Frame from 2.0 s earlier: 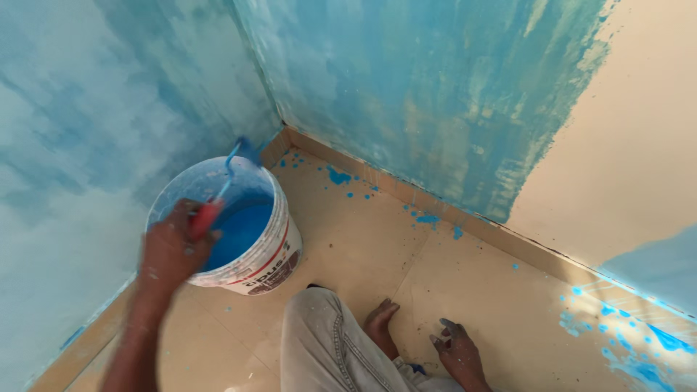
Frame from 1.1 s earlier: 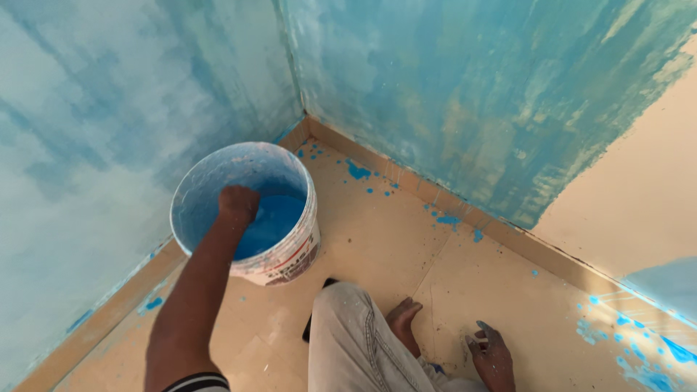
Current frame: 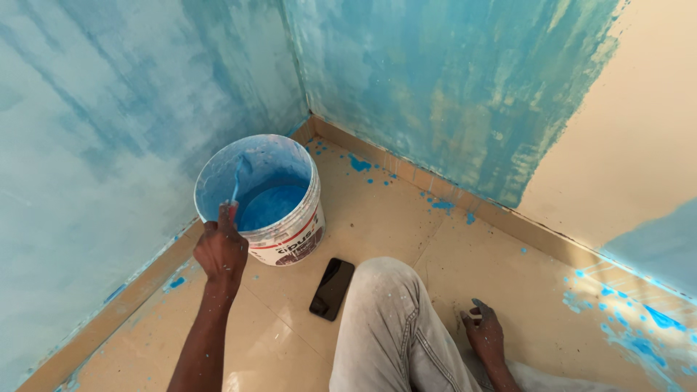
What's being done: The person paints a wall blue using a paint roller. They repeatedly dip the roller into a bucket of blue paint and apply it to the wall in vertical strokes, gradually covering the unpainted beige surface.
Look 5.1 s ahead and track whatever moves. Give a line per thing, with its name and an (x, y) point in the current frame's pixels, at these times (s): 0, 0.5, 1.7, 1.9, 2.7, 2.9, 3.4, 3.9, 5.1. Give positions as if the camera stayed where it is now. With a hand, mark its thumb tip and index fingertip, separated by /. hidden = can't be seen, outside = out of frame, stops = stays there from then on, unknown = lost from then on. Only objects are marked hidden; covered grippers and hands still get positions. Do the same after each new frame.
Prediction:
small paint roller with red handle: (235, 191) (234, 185) outside outside (574, 54) (544, 108) outside (552, 80) (535, 42)
left hand: (231, 224)/(222, 202) (243, 206)/(244, 207) (544, 14)/outside outside (543, 109)/(545, 84) (531, 148)/(523, 120) outside (535, 122)/(525, 96) (527, 92)/(515, 67)
right hand: (459, 308)/(473, 294) (455, 305)/(468, 290) (526, 34)/(509, 50) outside (537, 113)/(534, 123) (514, 152)/(513, 165) outside (518, 132)/(516, 145) (510, 97)/(502, 110)

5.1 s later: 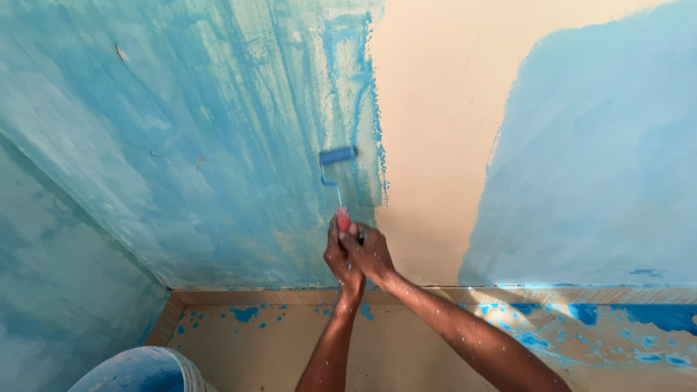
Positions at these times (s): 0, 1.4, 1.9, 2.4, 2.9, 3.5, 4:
small paint roller with red handle: (339, 193) (364, 215) (358, 229) (311, 182) (338, 236) (267, 92) (289, 188)
left hand: (353, 227)/(336, 213) (372, 249)/(357, 234) (364, 261)/(351, 245) (323, 219)/(309, 205) (347, 264)/(334, 251) (281, 137)/(262, 120) (301, 222)/(287, 209)
right hand: (344, 233)/(345, 242) (363, 256)/(365, 263) (359, 268)/(364, 273) (316, 225)/(316, 229) (341, 273)/(345, 277) (269, 146)/(272, 154) (293, 230)/(294, 234)

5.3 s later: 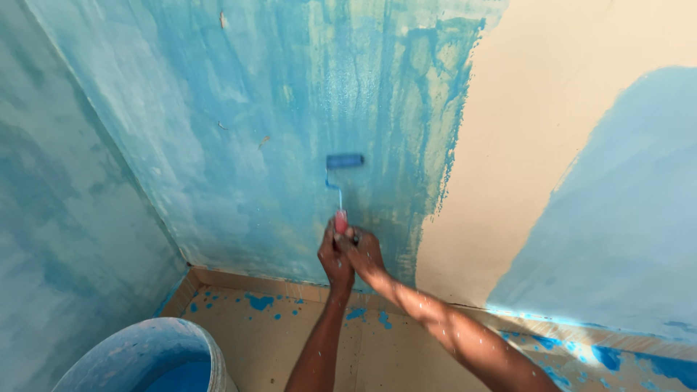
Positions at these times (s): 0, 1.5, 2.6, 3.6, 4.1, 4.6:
small paint roller with red handle: (341, 196) (325, 176) (315, 167) (337, 115) (296, 144) (315, 187)
left hand: (345, 233)/(334, 217) (332, 209)/(320, 193) (323, 203)/(311, 187) (354, 159)/(337, 143) (307, 180)/(297, 164) (328, 219)/(315, 205)
right hand: (339, 237)/(339, 241) (321, 215)/(321, 221) (314, 208)/(314, 212) (340, 167)/(342, 177) (301, 188)/(306, 194) (318, 226)/(320, 232)

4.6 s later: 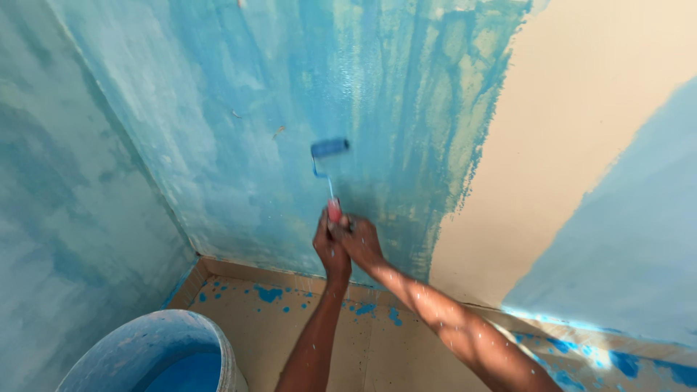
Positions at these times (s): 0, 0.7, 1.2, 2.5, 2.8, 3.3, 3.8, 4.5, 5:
small paint roller with red handle: (330, 185) (415, 134) (427, 173) (417, 284) (411, 286) (407, 252) (397, 258) (395, 283) (384, 251)
left hand: (342, 218)/(329, 203) (409, 176)/(396, 153) (426, 213)/(415, 192) (424, 312)/(412, 296) (417, 313)/(407, 299) (412, 284)/(400, 268) (401, 287)/(392, 273) (399, 310)/(390, 298) (387, 279)/(385, 266)
right hand: (332, 226)/(333, 231) (396, 181)/(397, 192) (416, 222)/(417, 229) (411, 316)/(411, 325) (406, 318)/(406, 328) (405, 284)/(408, 294) (392, 290)/(391, 294) (390, 313)/(394, 325) (383, 283)/(390, 291)

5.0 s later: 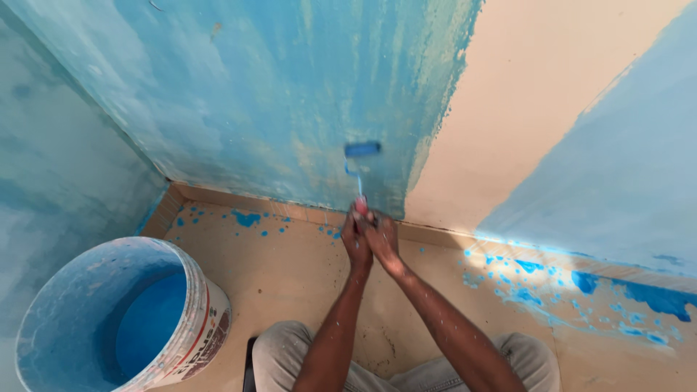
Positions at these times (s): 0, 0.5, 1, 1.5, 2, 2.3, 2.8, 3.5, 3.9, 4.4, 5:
small paint roller with red handle: (359, 182) (343, 169) (385, 220) (364, 199) (398, 204) (399, 207) (398, 219) (395, 232) (393, 240) (393, 238) (395, 231)
left hand: (361, 212)/(359, 198) (351, 200)/(351, 188) (390, 243)/(385, 231) (370, 224)/(367, 211) (393, 235)/(388, 218) (398, 236)/(390, 222) (396, 245)/(391, 234) (395, 257)/(389, 247) (395, 261)/(391, 257) (395, 259)/(387, 252) (397, 256)/(390, 248)
right hand: (357, 215)/(365, 223) (347, 203)/(355, 209) (384, 247)/(388, 256) (364, 230)/(369, 234) (389, 236)/(387, 243) (392, 238)/(391, 243) (391, 246)/(389, 254) (389, 256)/(386, 265) (387, 260)/(384, 269) (387, 257)/(386, 267) (389, 252)/(387, 262)

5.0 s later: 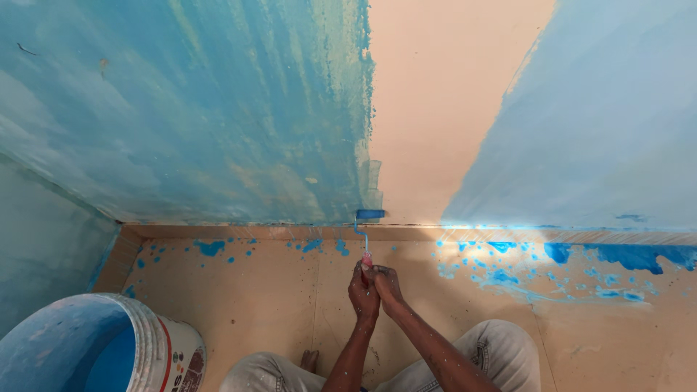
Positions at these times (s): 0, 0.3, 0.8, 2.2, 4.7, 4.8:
small paint roller with red handle: (366, 241) (366, 201) (364, 212) (363, 223) hidden hidden
left hand: (372, 266)/(364, 259) (371, 239)/(368, 227) (367, 244)/(365, 232) (365, 253)/(364, 241) (85, 363)/(89, 359) (75, 365)/(81, 362)
right hand: (363, 264)/(363, 274) (364, 236)/(368, 246) (360, 240)/(367, 252) (366, 254)/(367, 260) (407, 287)/(417, 276) (407, 287)/(417, 276)

